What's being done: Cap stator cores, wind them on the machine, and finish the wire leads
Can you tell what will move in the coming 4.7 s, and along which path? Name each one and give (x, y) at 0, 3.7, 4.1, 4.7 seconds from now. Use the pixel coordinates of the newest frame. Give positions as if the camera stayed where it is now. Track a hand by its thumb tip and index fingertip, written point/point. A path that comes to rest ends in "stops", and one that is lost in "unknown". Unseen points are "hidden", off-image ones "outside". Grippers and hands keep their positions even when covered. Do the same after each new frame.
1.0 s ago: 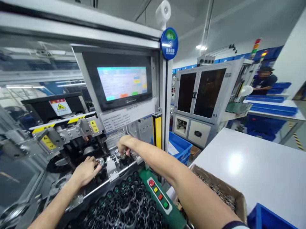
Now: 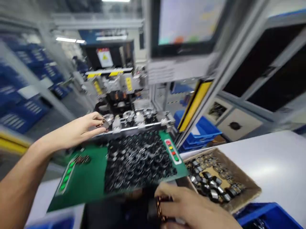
capped stator core: hidden (186, 173) (155, 108) (150, 110)
capped stator core: hidden hidden (122, 114) (130, 114)

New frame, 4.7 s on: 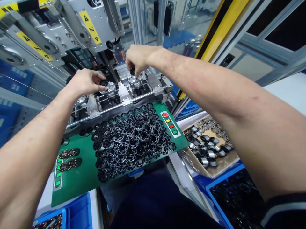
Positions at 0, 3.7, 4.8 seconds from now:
capped stator core: (133, 71) (135, 78) (135, 78)
capped stator core: hidden (62, 188) (2, 146)
capped stator core: hidden (180, 129) outside
left hand: (117, 89)/(104, 81) (69, 187)/(54, 182) (1, 147)/(12, 143)
right hand: (122, 73)/(128, 69) (174, 136)/(184, 120) (4, 155)/(19, 131)

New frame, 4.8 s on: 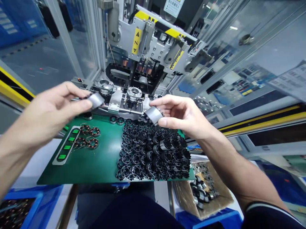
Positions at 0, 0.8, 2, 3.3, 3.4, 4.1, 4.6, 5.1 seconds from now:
capped stator core: (96, 100) (104, 78) (106, 88) (103, 83) (103, 83) (103, 83) hidden hidden
capped stator core: (153, 115) (137, 89) (132, 93) (133, 90) (133, 90) (133, 90) hidden hidden
left hand: (99, 102)/(88, 98) (101, 68)/(100, 75) (108, 93)/(108, 78) outside/(101, 219) (108, 225)/(102, 219) outside/(156, 226) outside/(203, 216) (206, 179)/(205, 173)
right hand: (154, 125)/(148, 107) (136, 94)/(135, 88) (133, 102)/(131, 86) (198, 160)/(191, 150) (196, 167)/(189, 156) outside/(234, 220) outside outside

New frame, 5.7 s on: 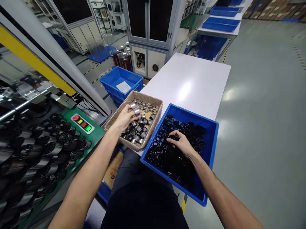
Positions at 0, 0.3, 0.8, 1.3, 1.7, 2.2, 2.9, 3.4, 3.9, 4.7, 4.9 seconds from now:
steel stator core: (135, 109) (140, 124) (142, 126) (142, 127) (144, 127) (143, 127) (142, 133) (143, 134) hidden hidden hidden
steel stator core: (137, 113) (138, 132) (141, 134) (141, 134) (142, 134) (143, 135) (144, 126) (146, 127) (140, 126) hidden hidden
handful of black plastic caps: (174, 137) (168, 137) (152, 127) (154, 130) (156, 129) (159, 126) (159, 128) (157, 129) (155, 127) (158, 129) (158, 129)
left hand: (138, 110)/(137, 109) (140, 115)/(143, 120) (140, 120)/(147, 122) (140, 119)/(149, 120) (143, 119)/(149, 122) (142, 118)/(149, 121) (143, 118)/(146, 122) (147, 122)/(151, 125) (143, 128)/(139, 118) (143, 122)/(139, 120) (141, 115)/(141, 120)
right hand: (165, 137)/(169, 136) (158, 137)/(164, 133) (141, 130)/(143, 124) (143, 132)/(144, 123) (143, 131)/(144, 124) (146, 129)/(147, 122) (145, 130)/(147, 122) (144, 132)/(146, 126) (146, 125)/(152, 130) (145, 131)/(148, 122) (144, 131)/(147, 122)

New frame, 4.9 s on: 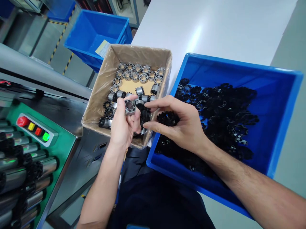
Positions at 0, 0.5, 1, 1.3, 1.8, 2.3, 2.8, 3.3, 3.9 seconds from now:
steel stator core: (130, 107) (141, 116) (142, 117) (139, 129) (141, 131) (139, 133) hidden hidden hidden
steel stator core: hidden (141, 133) (140, 134) (137, 126) (133, 114) (139, 115) (132, 119) hidden hidden
handful of black plastic caps: (167, 118) (164, 119) (165, 119) (165, 122) (174, 118) (169, 120) hidden hidden hidden
left hand: (126, 93)/(133, 102) (138, 106)/(147, 101) (133, 108)/(145, 109) (162, 126)/(154, 114) (137, 106)/(139, 97) (135, 104)/(146, 108) (141, 118)/(136, 112) (117, 85)/(118, 84) (129, 87)/(126, 81)
right hand: (138, 129)/(141, 108) (138, 127)/(139, 110) (137, 133)/(140, 110) (139, 138)/(153, 109) (145, 124)/(144, 112) (145, 126)/(140, 114) (173, 98)/(172, 93) (176, 114)/(173, 105) (181, 103)/(174, 94)

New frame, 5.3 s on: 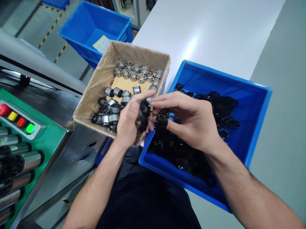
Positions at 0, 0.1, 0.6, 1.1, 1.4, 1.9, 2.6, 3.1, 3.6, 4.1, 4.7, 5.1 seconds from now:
steel stator core: (143, 109) (131, 112) (139, 118) (134, 115) (138, 119) (142, 125) hidden hidden hidden hidden hidden hidden
steel stator core: (142, 125) (136, 124) (137, 115) (138, 107) (139, 102) (144, 109) (144, 112) (115, 100) hidden hidden hidden hidden
steel stator core: hidden hidden hidden hidden hidden hidden hidden hidden (123, 104) (142, 113) (140, 116) (140, 118)
handful of black plastic caps: (163, 120) (172, 115) (166, 113) (169, 112) (170, 118) (165, 121) (162, 124) (170, 114) (170, 127) (165, 123) (164, 127) (164, 127)
left hand: (130, 96)/(149, 98) (123, 92)/(137, 106) (161, 110)/(151, 114) (153, 111)/(146, 113) (133, 90)/(144, 89) (142, 95)/(152, 102) (136, 96)/(155, 108) (128, 100)/(122, 97) (133, 105)/(127, 97) (139, 97)/(153, 100) (138, 106)/(149, 101) (132, 106)/(148, 103)
right hand: (154, 120)/(149, 108) (155, 115)/(157, 101) (153, 110)/(155, 103) (152, 111)/(155, 96) (146, 118)/(152, 102) (142, 120)/(148, 108) (139, 127)/(149, 116) (155, 108)/(150, 101) (141, 126)/(145, 117) (141, 125)/(145, 109) (143, 127)/(142, 111) (141, 129)/(141, 111)

